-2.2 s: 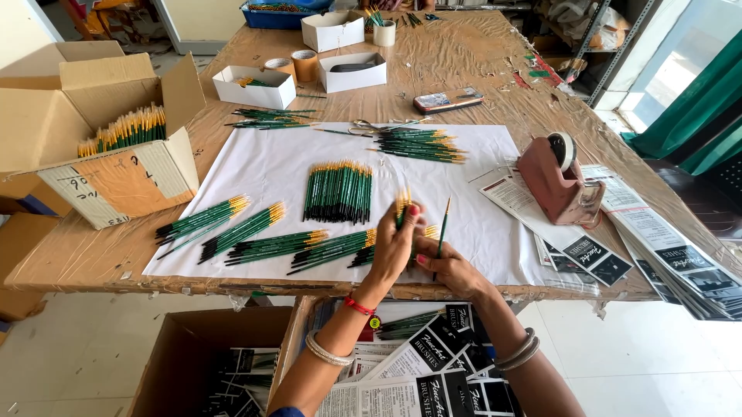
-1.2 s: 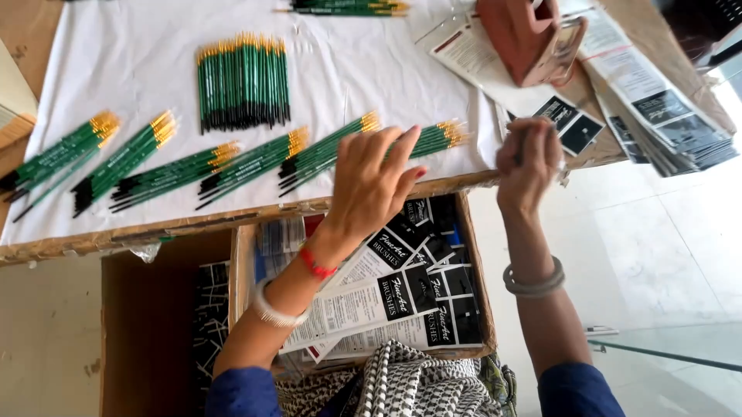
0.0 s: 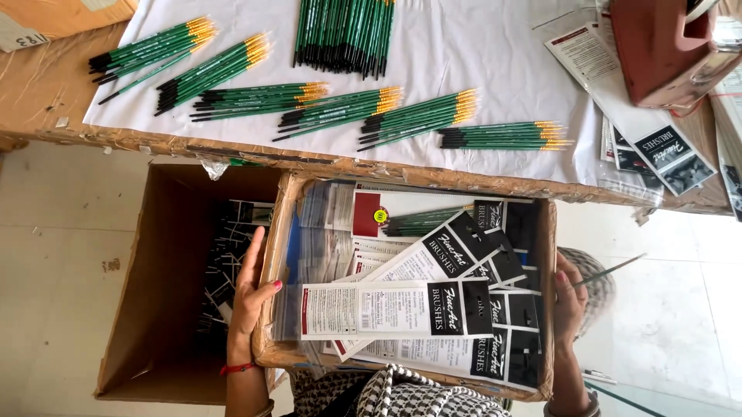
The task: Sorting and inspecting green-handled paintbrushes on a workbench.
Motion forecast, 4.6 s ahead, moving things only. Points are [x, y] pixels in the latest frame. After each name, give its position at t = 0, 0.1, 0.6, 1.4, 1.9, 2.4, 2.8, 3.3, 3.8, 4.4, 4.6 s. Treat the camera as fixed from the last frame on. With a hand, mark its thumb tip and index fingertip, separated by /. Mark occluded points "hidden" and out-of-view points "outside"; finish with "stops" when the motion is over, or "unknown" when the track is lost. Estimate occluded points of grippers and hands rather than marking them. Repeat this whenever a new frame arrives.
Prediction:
single green paintbrush: [605, 272] [599, 271] [646, 248] hidden hidden hidden hidden hidden hidden hidden hidden
cardboard tray of brush packaging: [406, 284] [403, 284] [400, 289] [407, 269] [419, 268] [412, 281] stops
bunch of green paintbrushes: hidden hidden hidden [424, 35] outside [469, 105] [461, 112] [458, 106] [465, 105] stops
left hand: [277, 285]/[259, 229] [279, 285]/[261, 231] [297, 268]/[278, 227] [321, 268]/[317, 244] [315, 260]/[310, 232] [425, 148]/[417, 96] [480, 140]/[481, 126] [476, 144]/[484, 122] [452, 93]/[444, 86] [442, 81]/[439, 84] [444, 81]/[446, 82]
right hand: [560, 273]/[555, 256] [551, 272]/[549, 257] [608, 247]/[600, 234] [415, 10]/[426, 12] [518, 17]/outside [439, 145]/[427, 144] [437, 156]/[434, 137] [435, 157]/[430, 138] [439, 155]/[428, 139] [438, 154]/[424, 135] [438, 153]/[424, 133]

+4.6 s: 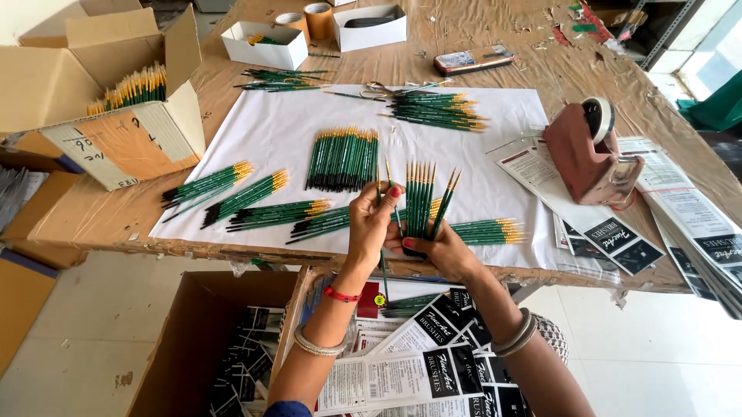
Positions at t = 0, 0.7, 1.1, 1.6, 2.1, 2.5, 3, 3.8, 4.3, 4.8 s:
bunch of green paintbrushes: [421, 205] [417, 204] [415, 210] [411, 208] [409, 208] [410, 206] [403, 204] [349, 208] [385, 191] [291, 165]
left hand: [398, 191]/[401, 192] [351, 263]/[349, 274] [363, 311]/[351, 312] [319, 309]/[318, 302] [381, 201]/[385, 200] [361, 186]/[372, 188] [379, 185]/[390, 192] [357, 195]/[368, 211] [409, 196]/[409, 192] [355, 155]/[355, 154]
right hand: [405, 241]/[394, 226] [398, 246]/[389, 241] [395, 251]/[386, 243] [395, 247]/[384, 240] [395, 243]/[386, 237] [395, 243]/[384, 228] [395, 243]/[389, 234] [396, 240]/[382, 222] [401, 239]/[388, 227] [403, 241]/[391, 235]

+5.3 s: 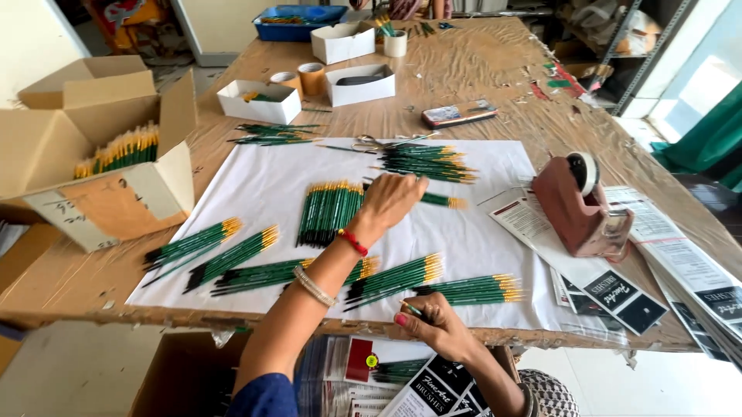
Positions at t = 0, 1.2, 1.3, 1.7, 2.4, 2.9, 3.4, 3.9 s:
bunch of green paintbrushes: [420, 196] [379, 163] [373, 182] [363, 258] [343, 243] [322, 275] [456, 242] [463, 240]
left hand: [414, 186]/[413, 188] [387, 186]/[375, 188] [390, 211]/[385, 214] [385, 268]/[386, 268] [379, 250]/[379, 247] [342, 262]/[354, 277] [449, 241]/[439, 234] [463, 258]/[455, 229]
right hand: [395, 319]/[419, 328] [403, 282]/[397, 276] [401, 279]/[395, 271] [388, 284]/[380, 280] [382, 297]/[381, 291] [407, 283]/[401, 274] [552, 264]/[550, 255] [542, 267]/[536, 258]

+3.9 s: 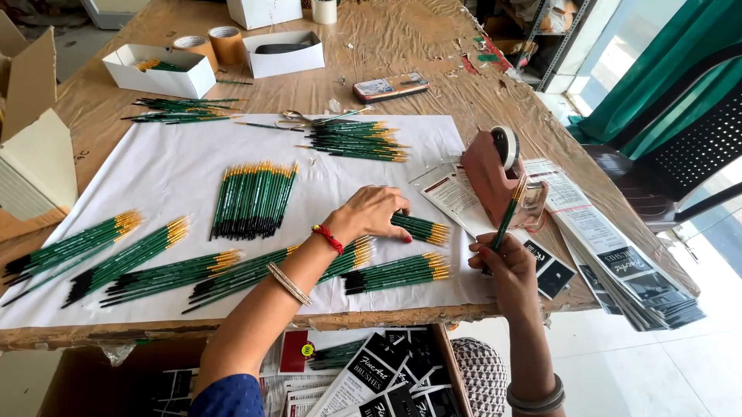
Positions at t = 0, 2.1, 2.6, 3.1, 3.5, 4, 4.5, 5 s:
bunch of green paintbrushes: hidden [286, 158] [325, 256] [323, 254] [315, 255] [310, 259] [305, 264] [304, 261]
right hand: [484, 248]/[479, 240] [278, 172]/[273, 163] [307, 288]/[295, 291] [317, 301]/[313, 291] [312, 300]/[309, 284] [310, 307]/[310, 274] [295, 306]/[283, 300] [296, 300]/[285, 291]

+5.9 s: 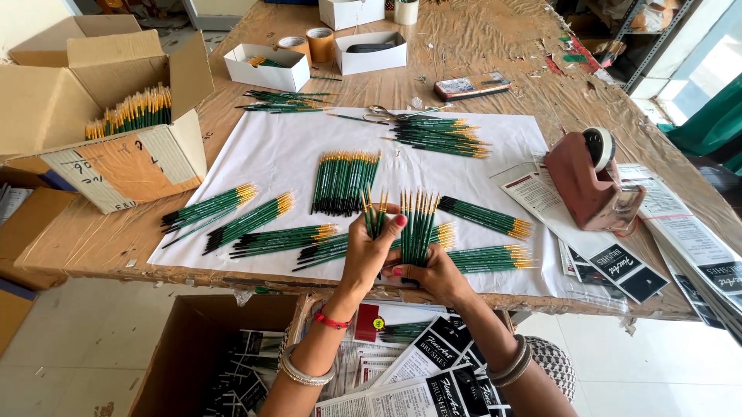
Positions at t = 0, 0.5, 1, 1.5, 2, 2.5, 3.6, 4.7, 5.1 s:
bunch of green paintbrushes: [408, 229] [381, 222] [388, 220] [353, 265] [338, 243] [337, 238] [261, 150] [263, 156] [263, 156]
bunch of green paintbrushes: hidden hidden hidden hidden [375, 176] [378, 162] [459, 235] [426, 225] [430, 227]
left hand: [402, 219]/[402, 216] [386, 215]/[390, 220] [407, 224]/[409, 217] [373, 252]/[374, 268] [362, 237]/[363, 262] [357, 232]/[356, 258] [279, 156]/[257, 142] [445, 256]/[450, 244] [410, 214]/[409, 208]
right hand: [395, 271]/[385, 260] [399, 269]/[386, 258] [398, 269]/[385, 258] [414, 233]/[399, 227] [373, 177]/[378, 173] [367, 157]/[378, 167] [430, 261]/[425, 250] [415, 265]/[413, 246] [414, 263]/[404, 253]

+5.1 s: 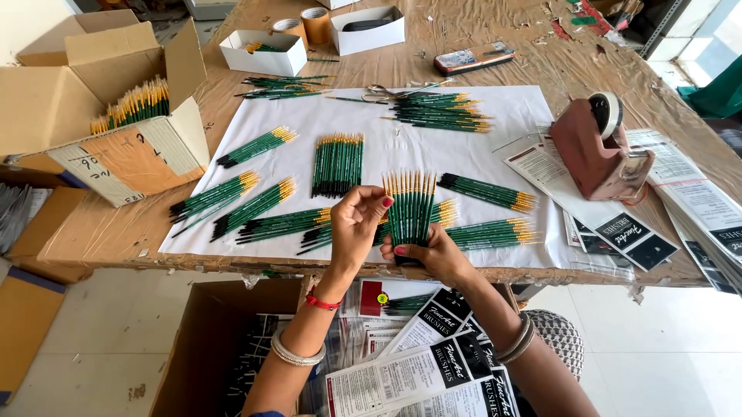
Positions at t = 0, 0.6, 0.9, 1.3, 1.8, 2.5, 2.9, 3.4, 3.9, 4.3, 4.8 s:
bunch of green paintbrushes: [409, 211] [411, 212] [417, 213] [401, 212] [378, 199] [350, 237] [339, 236] [333, 234] [307, 217] [294, 143] [302, 156]
thick bunch of green paintbrushes: [337, 164] [337, 164] [337, 164] [337, 164] [337, 164] [337, 164] [337, 164] [351, 144] [433, 199] [440, 218] [446, 214]
left hand: [386, 200]/[386, 193] [405, 202]/[396, 209] [377, 193]/[384, 197] [399, 197]/[398, 194] [386, 192]/[388, 195] [366, 231]/[362, 255] [364, 225]/[360, 253] [355, 224]/[351, 252] [330, 206]/[339, 235] [302, 149]/[284, 150] [320, 162]/[297, 148]
right hand: [396, 248]/[387, 238] [397, 248]/[387, 243] [399, 248]/[387, 234] [398, 248]/[387, 235] [399, 251]/[385, 241] [395, 200]/[386, 197] [335, 153]/[365, 158] [340, 155]/[354, 145] [401, 212]/[399, 199] [412, 241]/[409, 236] [415, 240]/[409, 237]

